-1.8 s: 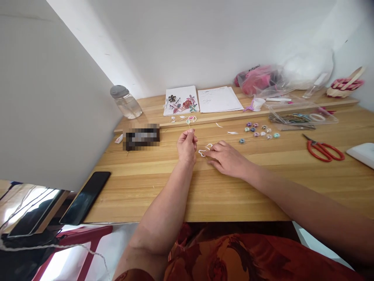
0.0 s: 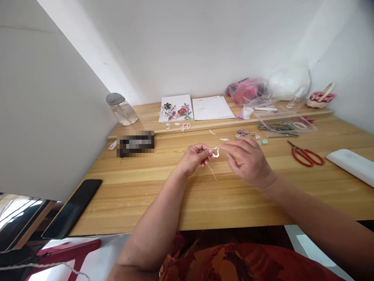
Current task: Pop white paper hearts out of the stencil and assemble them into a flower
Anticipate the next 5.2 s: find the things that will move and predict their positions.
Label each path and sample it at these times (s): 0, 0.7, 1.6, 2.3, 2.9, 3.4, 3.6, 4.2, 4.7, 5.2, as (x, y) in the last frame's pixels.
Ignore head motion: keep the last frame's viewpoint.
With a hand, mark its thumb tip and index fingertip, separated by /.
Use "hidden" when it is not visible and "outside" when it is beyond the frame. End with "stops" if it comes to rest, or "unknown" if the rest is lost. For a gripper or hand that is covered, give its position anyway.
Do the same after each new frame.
white curved paper cutout: (216, 154) (222, 160) (220, 157) (220, 157) (221, 160) (219, 159) (220, 160) (220, 159) (222, 160) (220, 157)
thin gold wire strand: (211, 169) (211, 170) (210, 164) (210, 164) (210, 159) (209, 161) (208, 164) stops
left hand: (217, 150)/(213, 154) (223, 156)/(218, 159) (219, 153)/(216, 156) (220, 152)/(216, 157) (220, 155)/(218, 155) (218, 153)/(215, 156) (219, 154)/(215, 157) (219, 153)/(215, 157) (221, 154)/(217, 157) (219, 152)/(213, 156)
right hand: (229, 153)/(219, 147) (219, 152)/(219, 154) (223, 149)/(223, 152) (221, 153)/(221, 155) (220, 154)/(223, 157) (222, 151)/(220, 153) (221, 151)/(223, 154) (222, 152)/(224, 154) (222, 153)/(223, 154) (222, 149)/(225, 152)

